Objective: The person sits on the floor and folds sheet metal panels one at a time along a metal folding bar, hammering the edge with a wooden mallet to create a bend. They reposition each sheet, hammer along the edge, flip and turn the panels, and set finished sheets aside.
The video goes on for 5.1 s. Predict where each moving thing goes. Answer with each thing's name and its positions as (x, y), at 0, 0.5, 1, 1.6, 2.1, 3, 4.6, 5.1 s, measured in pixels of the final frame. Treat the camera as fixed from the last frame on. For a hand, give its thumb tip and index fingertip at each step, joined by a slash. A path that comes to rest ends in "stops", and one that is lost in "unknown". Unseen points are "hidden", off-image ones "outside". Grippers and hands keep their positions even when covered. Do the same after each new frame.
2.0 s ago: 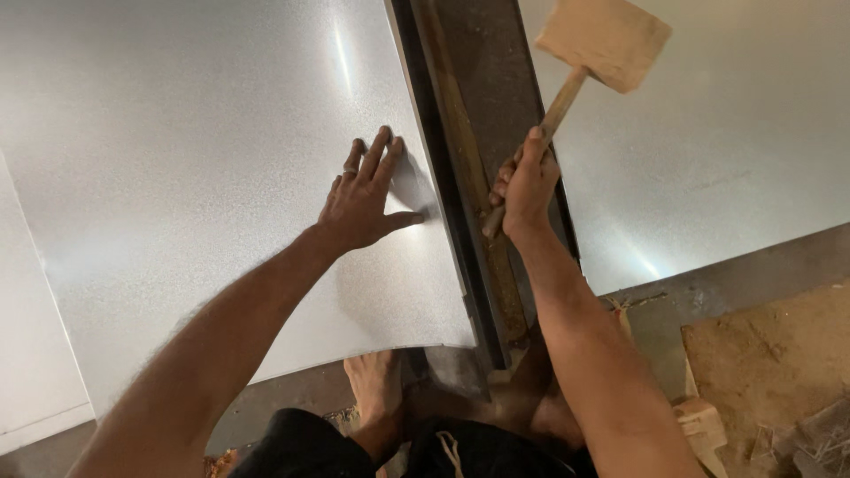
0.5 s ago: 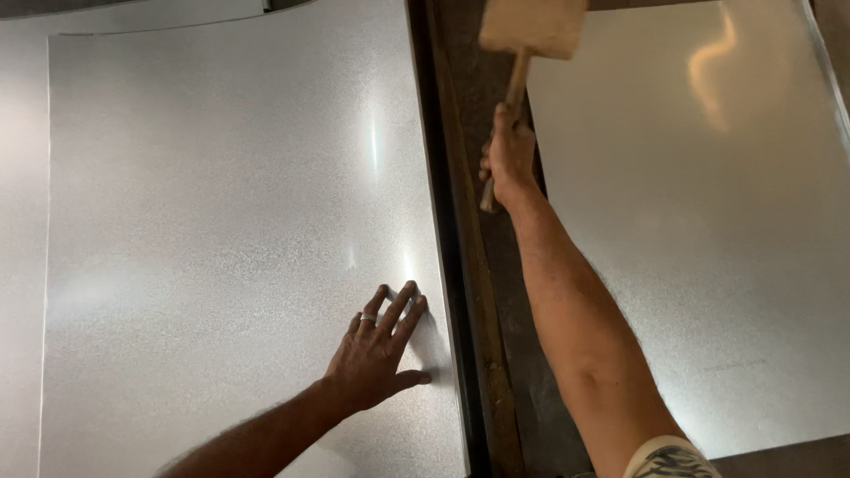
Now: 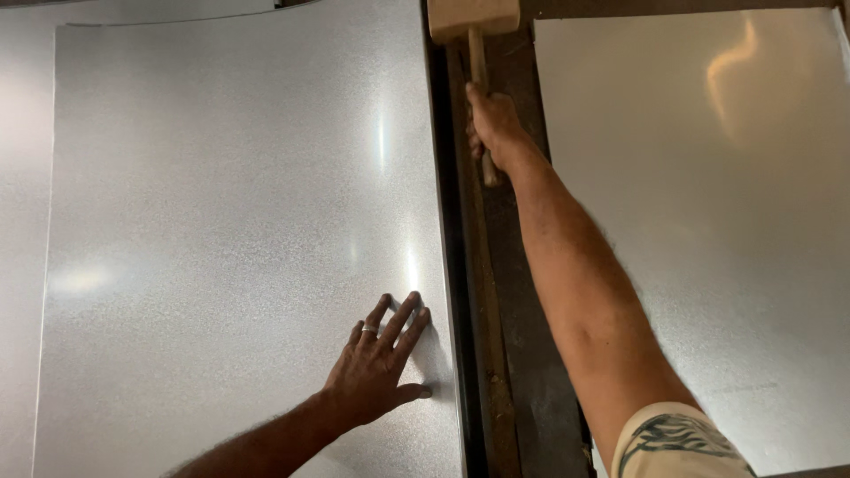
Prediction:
wooden mallet: (474, 24) (493, 172) (493, 172) (493, 172) hidden hidden (499, 200) outside
galvanized metal sheet: (246, 252) (246, 307) outside outside outside (218, 466) (269, 288) outside
left hand: (429, 399)/(424, 313) (454, 383)/(425, 305) outside/(254, 422) outside outside outside/(80, 464) outside/(183, 477) outside
right hand: (475, 86)/(473, 116) (445, 457)/(468, 467) outside outside/(432, 445) outside outside (521, 299)/(524, 273) outside

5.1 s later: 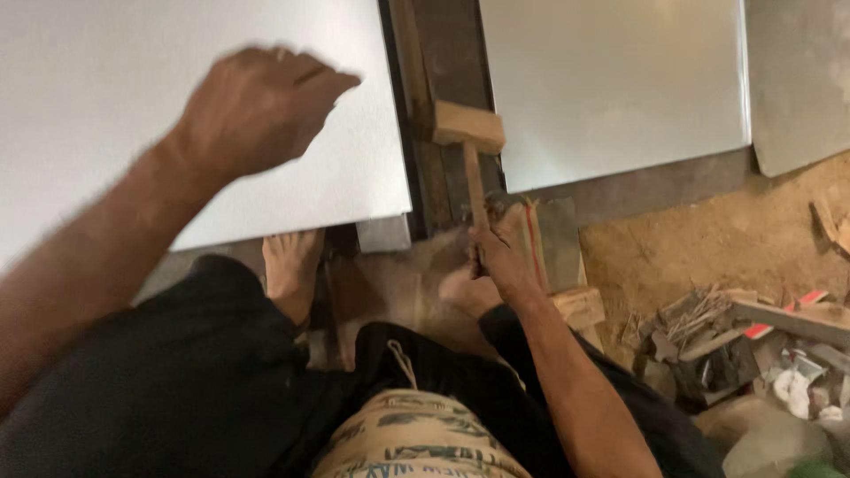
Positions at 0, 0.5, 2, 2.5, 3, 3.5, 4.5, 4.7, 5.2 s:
wooden mallet: (469, 138) (521, 233) (521, 172) (458, 137) (561, 141) (448, 193) (761, 94) (527, 48) outside
galvanized metal sheet: (159, 93) hidden (258, 220) (224, 193) (197, 158) (191, 142) (237, 82) outside outside
right hand: (474, 236)/(479, 252) (507, 278)/(501, 287) (483, 260)/(499, 243) (468, 199)/(475, 197) (516, 197)/(494, 208) (487, 231)/(474, 250) (590, 61)/(597, 69) (430, 115)/(435, 113) (439, 124)/(440, 129)

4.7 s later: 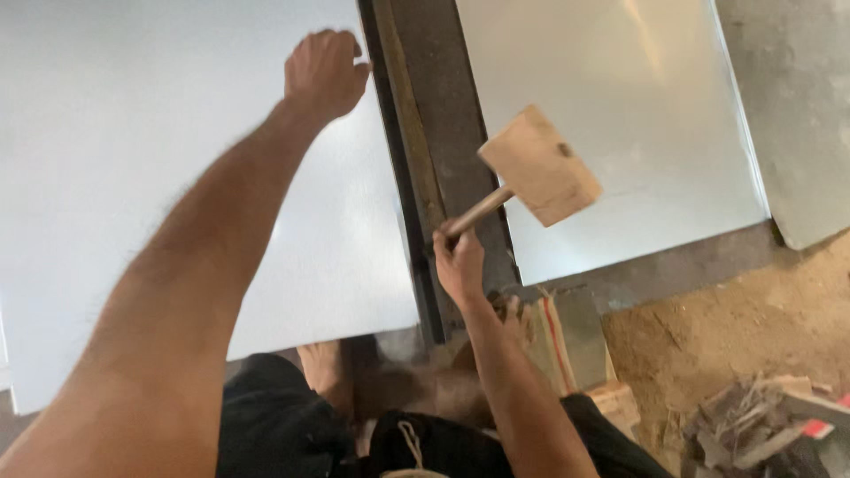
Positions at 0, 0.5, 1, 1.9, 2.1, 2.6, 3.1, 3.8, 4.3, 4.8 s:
wooden mallet: (529, 175) (449, 135) outside outside outside outside outside outside outside outside
galvanized metal sheet: (159, 153) (196, 121) (198, 135) (203, 105) (208, 106) (218, 101) (214, 89) (221, 112) (221, 99) (213, 96)
left hand: (371, 65)/(354, 56) (376, 19)/outside (380, 6)/outside (385, 22)/outside (383, 23)/outside (380, 22)/outside (377, 23)/outside (378, 22)/outside (376, 25)/outside (379, 29)/outside
right hand: (443, 229)/(447, 226) (452, 227)/(453, 231) (451, 90)/(453, 107) outside outside outside outside outside outside outside

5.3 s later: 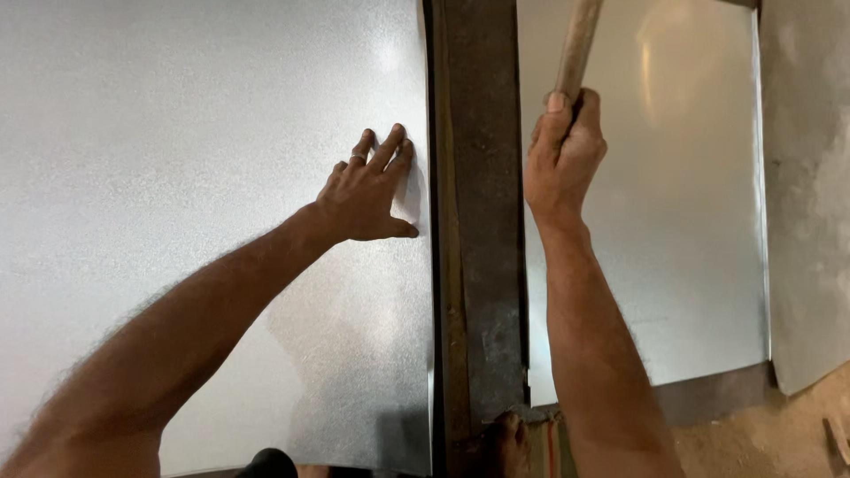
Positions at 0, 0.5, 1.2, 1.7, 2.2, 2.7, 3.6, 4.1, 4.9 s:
wooden mallet: (582, 33) (468, 76) (559, 194) (518, 353) (587, 287) (572, 170) (461, 110) (691, 302) (487, 365)
galvanized metal sheet: (206, 199) (194, 202) (204, 218) (211, 214) (208, 210) (208, 208) (204, 204) (192, 301) (206, 303)
left hand: (416, 230)/(407, 136) (416, 234)/(411, 138) (414, 230)/(411, 132) (414, 228)/(414, 139) (414, 232)/(414, 136) (415, 229)/(415, 133) (414, 232)/(416, 148) (416, 350)/(413, 261) (405, 337)/(407, 252)
right hand: (548, 105)/(537, 115) (492, 174)/(494, 185) (520, 316)/(513, 318) (500, 426)/(510, 426) (531, 395)/(516, 400) (502, 261)/(487, 276) (471, 179)/(471, 194) (561, 360)/(533, 364) (503, 449)/(499, 444)

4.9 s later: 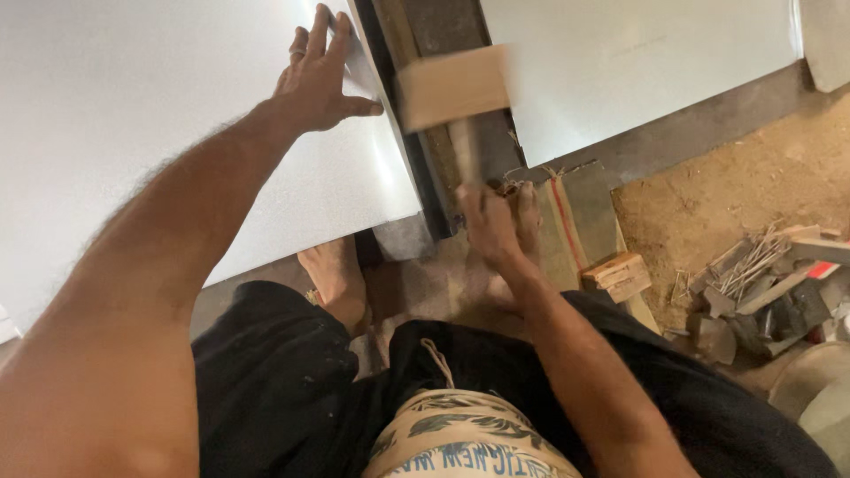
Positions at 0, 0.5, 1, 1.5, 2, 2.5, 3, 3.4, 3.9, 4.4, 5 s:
wooden mallet: (457, 104) (535, 148) (471, 112) (511, 21) outside outside outside outside outside outside outside
galvanized metal sheet: (166, 106) (178, 106) (172, 106) (156, 102) (145, 72) (129, 32) (108, 19) (95, 3) outside outside outside
left hand: (376, 114)/(344, 16) (373, 117)/(349, 29) (375, 120)/(342, 21) (377, 124)/(344, 26) (375, 106)/(340, 23) (352, 65)/outside (356, 64)/outside (359, 63)/outside (360, 67)/outside (363, 71)/outside (366, 70)/outside
right hand: (492, 177)/(494, 184) (500, 232)/(499, 249) (497, 181)/(487, 202) (465, 109)/(463, 140) (464, 51)/(463, 78) (439, 1)/(435, 36) outside outside outside outside outside

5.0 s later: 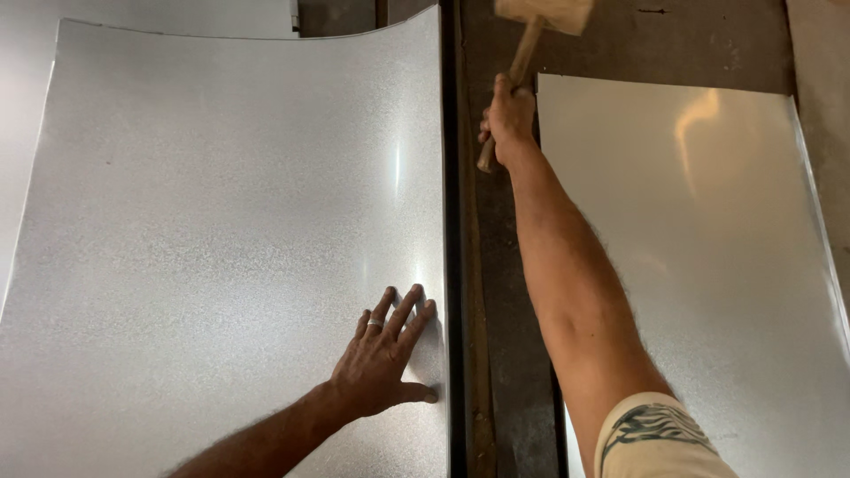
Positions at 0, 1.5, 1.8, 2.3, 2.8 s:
wooden mallet: (539, 16) hidden outside stops
galvanized metal sheet: (232, 259) (262, 313) (182, 383) outside outside
left hand: (435, 406)/(430, 304) outside outside unknown
right hand: (497, 75)/(494, 97) outside outside outside outside

